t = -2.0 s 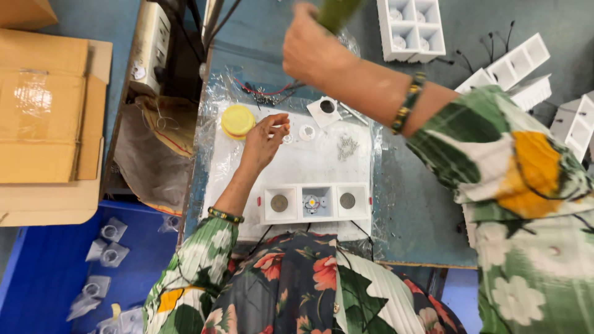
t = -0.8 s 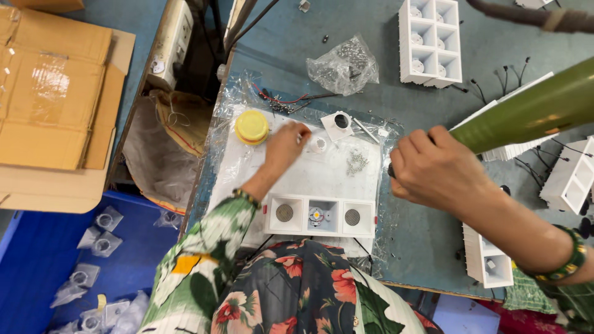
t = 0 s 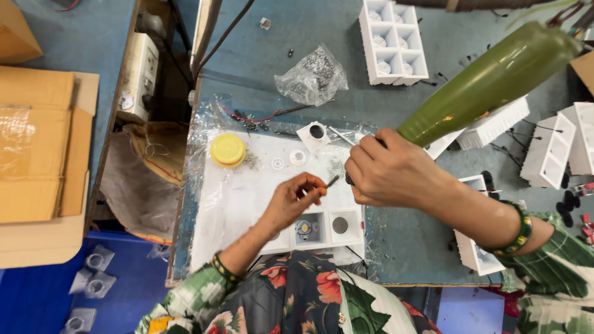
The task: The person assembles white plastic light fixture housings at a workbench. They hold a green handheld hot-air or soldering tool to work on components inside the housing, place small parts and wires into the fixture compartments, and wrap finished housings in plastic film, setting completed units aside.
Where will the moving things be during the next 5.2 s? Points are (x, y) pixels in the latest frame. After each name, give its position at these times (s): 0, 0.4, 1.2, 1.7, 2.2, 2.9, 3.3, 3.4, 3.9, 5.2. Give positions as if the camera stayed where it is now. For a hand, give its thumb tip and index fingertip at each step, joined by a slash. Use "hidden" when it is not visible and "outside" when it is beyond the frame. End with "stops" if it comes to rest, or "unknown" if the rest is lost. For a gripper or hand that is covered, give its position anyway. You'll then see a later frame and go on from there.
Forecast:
green electric screwdriver: (473, 88) (458, 117) (422, 128) (422, 153) (436, 202) (442, 163) (342, 91) stops
round white LED holder: (277, 164) (277, 164) (277, 164) (277, 164) (277, 164) (283, 178) (312, 200) (316, 203) (321, 216) (314, 226)
metal screwdriver bit: (331, 183) (330, 196) hidden hidden (358, 217) (347, 190) hidden hidden hidden hidden
left hand: (320, 188)/(323, 184) (318, 207)/(322, 203) (304, 204)/(305, 194) (318, 187)/(322, 181) (275, 174)/(274, 149) (293, 185)/(290, 171) (300, 192)/(316, 205) (303, 192)/(318, 209) (304, 202)/(315, 216) (309, 229)/(305, 217)
right hand: (360, 175)/(372, 168) (349, 192)/(361, 182) (326, 210)/(331, 201) (471, 144)/(380, 106) (477, 210)/(405, 188) (403, 186)/(398, 142) (323, 214)/(335, 195) (320, 218)/(330, 197) (323, 223)/(323, 205) (312, 230)/(322, 223)

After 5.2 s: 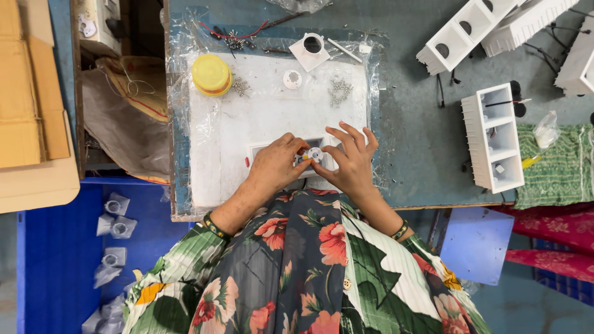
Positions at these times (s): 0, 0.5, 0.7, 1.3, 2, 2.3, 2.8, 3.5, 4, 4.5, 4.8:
round white LED holder: (315, 155) (312, 148) (310, 150) (307, 152) (308, 149) (303, 154) (301, 155) hidden hidden (297, 154) (299, 155)
left hand: (310, 159)/(306, 148) (305, 150)/(306, 142) (304, 148)/(304, 142) (298, 154)/(306, 143) (300, 147)/(294, 145) (298, 150)/(292, 146) (293, 153)/(290, 150) (293, 155)/(292, 152) (292, 155)/(291, 152) (288, 167)/(289, 159) (294, 172)/(292, 163)
right hand: (315, 161)/(324, 153) (310, 157)/(322, 148) (308, 156)/(320, 148) (304, 157)/(316, 148) (305, 158)/(319, 145) (329, 164)/(339, 147) (324, 167)/(331, 153) (323, 167)/(329, 152) (323, 166)/(328, 152) (328, 167)/(332, 155) (329, 167)/(333, 156)

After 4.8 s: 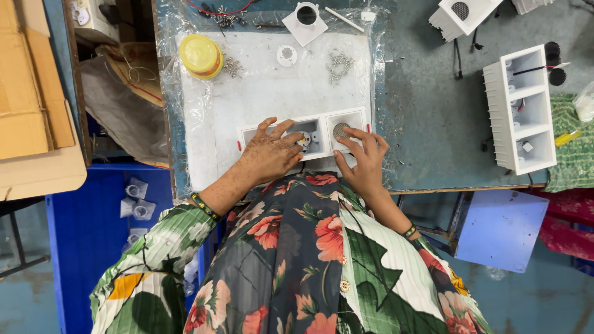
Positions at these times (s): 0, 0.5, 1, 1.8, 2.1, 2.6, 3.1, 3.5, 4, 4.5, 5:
green electric screwdriver: (324, 13) (324, 13) (324, 13) (324, 13) (324, 13) (324, 13) hidden hidden hidden hidden (391, 9)
left hand: (299, 158)/(297, 149) (305, 165)/(298, 146) (309, 168)/(303, 143) (300, 163)/(300, 149) (299, 157)/(301, 148) (296, 154)/(299, 149) (298, 155)/(299, 148) (298, 148)/(299, 143) (298, 149)/(300, 143) (298, 152)/(305, 143) (299, 155)/(304, 145)
right hand: (337, 153)/(340, 141) (316, 160)/(317, 144) (318, 163)/(316, 144) (314, 165)/(316, 145) (314, 165)/(318, 146) (312, 164)/(315, 144) (310, 164)/(313, 146) (319, 149)/(321, 133) unknown

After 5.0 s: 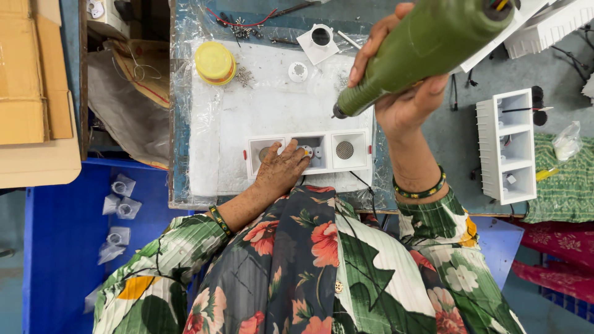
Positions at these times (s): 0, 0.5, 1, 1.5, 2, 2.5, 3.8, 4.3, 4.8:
green electric screwdriver: (422, 51) (400, 79) (414, 67) (371, 42) (414, 53) (456, 118) (450, 104) (442, 98) (442, 97)
metal screwdriver bit: (333, 117) (329, 131) (329, 126) (304, 85) (322, 94) (350, 129) (347, 121) stops
left hand: (298, 168)/(304, 158) (297, 167)/(304, 156) (306, 165)/(311, 155) (307, 169)/(315, 157) stops
right hand: (446, 83)/(401, 14) (407, 111)/(378, 54) (422, 97)/(383, 59) (372, 53)/(348, 23) (418, 71)/(382, 36) (465, 141)/(425, 93) (454, 124)/(420, 82) (447, 115)/(414, 78) (447, 114)/(415, 76)

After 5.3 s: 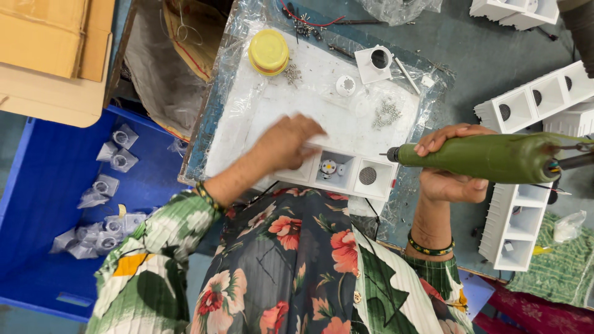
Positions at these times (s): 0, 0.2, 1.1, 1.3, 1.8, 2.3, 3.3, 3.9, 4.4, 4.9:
green electric screwdriver: (483, 157) (483, 165) (482, 163) (483, 163) (484, 163) (487, 163) (503, 188) (503, 193) (497, 195) (486, 199)
metal screwdriver bit: (383, 154) (383, 157) (381, 150) (381, 149) (381, 149) (380, 147) (359, 154) (359, 158) stops
left hand: (316, 153)/(321, 134) (296, 113)/(290, 88) (304, 109)/(296, 75) (305, 112)/(304, 84) (295, 122)/(299, 114) (306, 104)/(303, 102) (344, 161)/(348, 141) (345, 164)/(350, 143) (343, 164)/(350, 143) (330, 178)/(333, 166)
right hand: (486, 181)/(459, 135) (485, 190)/(461, 139) (488, 189)/(462, 140) (489, 192)/(463, 140) (489, 194)/(463, 141) (489, 191)/(465, 138) (535, 238)/(484, 156) (529, 244)/(481, 162) (516, 242)/(472, 165) (499, 241)/(461, 167)

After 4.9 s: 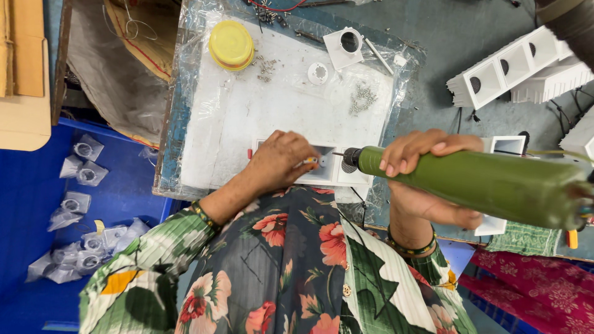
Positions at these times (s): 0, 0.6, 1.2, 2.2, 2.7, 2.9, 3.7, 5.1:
green electric screwdriver: (469, 181) (400, 165) (382, 148) (366, 154) (389, 162) (383, 163) (377, 165) (366, 171)
round white LED holder: (311, 161) (310, 155) (311, 152) (310, 150) (310, 148) stops
metal screwdriver bit: (339, 154) (322, 161) hidden hidden (321, 168) (317, 171) (311, 170) hidden
left hand: (314, 170)/(315, 156) (311, 187)/(313, 160) (303, 170)/(313, 156) (303, 169)/(312, 156) (295, 163)/(302, 155) (298, 162)/(299, 157) stops
right hand: (484, 220)/(442, 150) (412, 190)/(381, 144) (390, 168)/(364, 131) (373, 176)/(346, 135) (397, 185)/(371, 142) (392, 186)/(369, 143) (383, 186)/(363, 145) (368, 195)/(351, 148)

